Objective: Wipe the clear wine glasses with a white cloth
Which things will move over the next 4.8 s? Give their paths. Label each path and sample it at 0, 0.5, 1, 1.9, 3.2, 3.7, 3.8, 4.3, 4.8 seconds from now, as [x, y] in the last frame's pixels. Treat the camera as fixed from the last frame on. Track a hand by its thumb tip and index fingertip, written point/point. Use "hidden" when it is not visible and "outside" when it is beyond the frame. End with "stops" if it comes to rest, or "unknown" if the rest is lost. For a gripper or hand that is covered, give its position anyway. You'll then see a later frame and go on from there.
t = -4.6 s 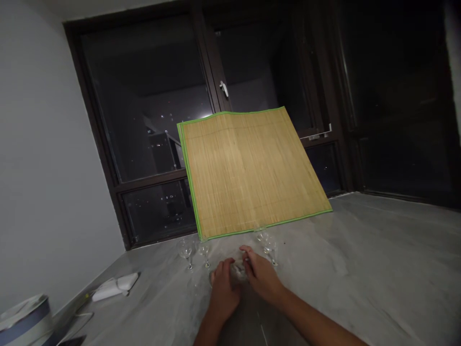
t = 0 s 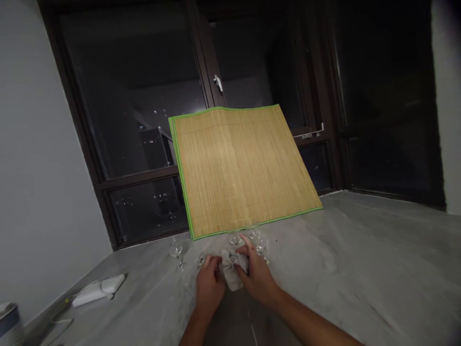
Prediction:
white cloth: [233, 268] [234, 266] [234, 278] [264, 231] [228, 285] [229, 289] [231, 287] [232, 276] [224, 272]
clear wine glass: [215, 262] [217, 264] [219, 268] [239, 248] [238, 252] stops
clear wine glass: [177, 252] [177, 252] [177, 252] [177, 252] [180, 255] [202, 252] [206, 254] [219, 263] [211, 265]
left hand: [216, 274]/[225, 265] [213, 272]/[218, 255] [219, 280]/[225, 265] [248, 268]/[243, 255] [186, 264]/[181, 258] [210, 260]/[205, 259] [212, 260]/[207, 261] [214, 265]/[216, 264] [218, 272]/[220, 267]
right hand: [240, 265]/[241, 234] [238, 271]/[235, 240] [234, 276]/[228, 246] [267, 230]/[284, 211] [234, 289]/[221, 260] [236, 295]/[222, 263] [241, 295]/[225, 261] [239, 285]/[230, 257] [228, 282]/[221, 258]

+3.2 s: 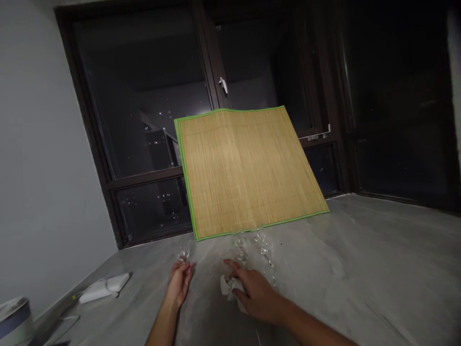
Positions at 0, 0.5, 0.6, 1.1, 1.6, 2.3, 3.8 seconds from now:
white cloth: [232, 287] [233, 291] [235, 289] [236, 278] [228, 274] [236, 274] [290, 232]
clear wine glass: [184, 256] [206, 253] [210, 255] [223, 265] [215, 266] [218, 263] [251, 265]
left hand: [190, 265]/[184, 258] [214, 261]/[209, 260] [216, 261]/[211, 262] [217, 266]/[220, 265] [222, 274]/[224, 268] [213, 264]/[215, 261] [264, 275]/[261, 275]
right hand: [238, 292]/[225, 262] [240, 298]/[226, 264] [245, 298]/[229, 263] [243, 287]/[234, 259] [232, 284]/[225, 259] [239, 272]/[236, 248] [293, 231]/[298, 221]

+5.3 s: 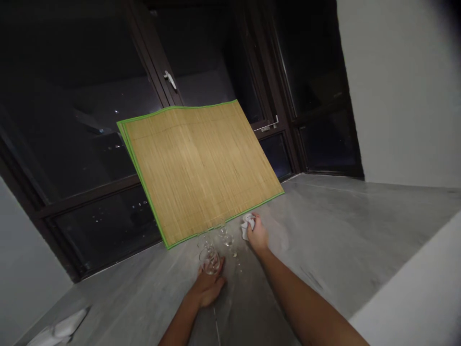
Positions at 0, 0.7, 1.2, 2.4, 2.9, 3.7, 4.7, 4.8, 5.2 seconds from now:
clear wine glass: [205, 245] [179, 277] [157, 266] [153, 269] stops
clear wine glass: [207, 255] [172, 297] [152, 275] [141, 288] [138, 291] stops
clear wine glass: [210, 263] [164, 323] [149, 287] [122, 319] stops
clear wine glass: [233, 251] [233, 251] [233, 251] [233, 251] [233, 251] [233, 251] [186, 283] [177, 278] [171, 271]
clear wine glass: [228, 240] [228, 240] [228, 240] [228, 240] [228, 240] [228, 240] [186, 274] [176, 270] [169, 264]
clear wine glass: [223, 232] [223, 232] [223, 232] [223, 232] [223, 232] [223, 232] [186, 265] [175, 264] [168, 259]
left hand: [223, 280]/[223, 258] [187, 333]/[195, 298] [164, 294]/[170, 276] [142, 331]/[150, 305] [142, 331]/[149, 304] [196, 328]/[200, 313] [200, 294]/[200, 276] [189, 290]/[189, 274] [182, 280]/[181, 267]

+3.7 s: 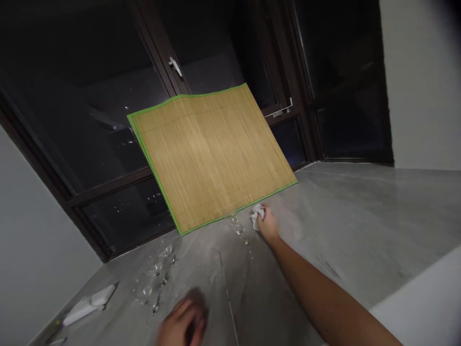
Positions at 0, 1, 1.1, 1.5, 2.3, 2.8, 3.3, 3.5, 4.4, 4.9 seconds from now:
white cloth: [257, 215] [257, 218] [257, 218] [257, 219] [257, 219] [257, 219] [256, 220] [257, 220] [216, 247] [221, 238]
clear wine glass: [145, 293] [145, 293] [145, 293] [145, 293] [145, 293] [145, 293] [168, 280] [205, 256] [209, 248] [212, 248]
clear wine glass: [244, 239] [199, 268] [191, 263] [186, 256] [179, 266] stops
clear wine glass: [239, 230] [199, 259] [190, 256] [182, 251] [179, 257] [171, 257] stops
clear wine glass: [234, 221] [198, 252] [189, 250] [182, 246] [180, 249] stops
left hand: [211, 308]/[213, 295] [213, 279]/[213, 262] [203, 274]/[202, 260] [196, 265]/[194, 253] [186, 272]/[183, 262] [144, 307]/[131, 310] [180, 282]/[176, 277] [207, 262]/[204, 256] [203, 257]/[201, 241] [213, 258]/[214, 244]
right hand: [260, 215]/[262, 206] [259, 215]/[262, 208] [260, 215]/[261, 208] [259, 216]/[261, 208] [259, 216]/[261, 208] [259, 216]/[260, 208] [258, 216]/[260, 208] [259, 216]/[260, 208] [217, 250]/[211, 236] [226, 239]/[218, 226]

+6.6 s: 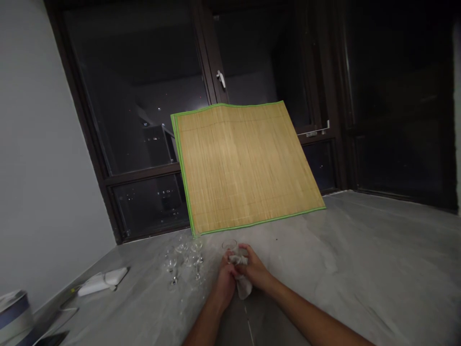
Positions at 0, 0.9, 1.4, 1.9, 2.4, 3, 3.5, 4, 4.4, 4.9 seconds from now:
white cloth: [242, 275] [262, 249] [259, 250] [275, 227] [236, 249] [239, 246] [246, 276] [247, 249] [236, 256] [218, 284]
clear wine glass: [231, 254] [259, 236] stops
clear wine glass: [196, 262] [196, 262] [199, 253] [216, 253] [230, 257] [232, 255] [236, 260] [219, 250] [227, 258] [227, 259]
left hand: [237, 269]/[237, 252] [197, 259]/[179, 257] [206, 255]/[200, 253] [220, 258]/[213, 245] [230, 268]/[232, 250] [229, 268]/[229, 246] [242, 271]/[236, 252] [228, 254]/[218, 245] [206, 257]/[197, 246] [170, 263]/[158, 265]
right hand: [236, 267]/[238, 247] [267, 244]/[270, 229] [263, 244]/[267, 231] [272, 228]/[279, 219] [241, 262]/[231, 239] [246, 259]/[237, 235] [240, 265]/[232, 243] [247, 242]/[247, 228] [242, 257]/[236, 241] [228, 289]/[217, 269]

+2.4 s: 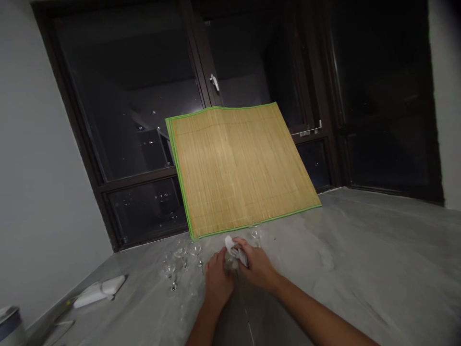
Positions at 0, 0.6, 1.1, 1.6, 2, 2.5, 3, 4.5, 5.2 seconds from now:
white cloth: [235, 252] [238, 248] [246, 278] [246, 251] [235, 259] [218, 288] [233, 265] [237, 255] [239, 273]
clear wine glass: [171, 272] [171, 272] [171, 272] [171, 272] [171, 272] [171, 272] [170, 267] [225, 258] [227, 262]
clear wine glass: [229, 260] [231, 258] [235, 263] [218, 254] [226, 262] [226, 262] [239, 244] [240, 240] [240, 240]
left hand: [230, 272]/[231, 253] [228, 271]/[228, 249] [241, 274]/[235, 254] [227, 257]/[217, 248] [205, 261]/[196, 251] [169, 269]/[156, 272] [178, 269]/[170, 270] [217, 269]/[220, 248] [223, 273]/[228, 257]
right hand: [240, 265]/[230, 242] [245, 261]/[235, 238] [240, 267]/[231, 246] [246, 244]/[245, 229] [241, 259]/[235, 244] [228, 293]/[217, 273] [243, 268]/[235, 253] [237, 255]/[235, 238] [233, 266]/[228, 244]

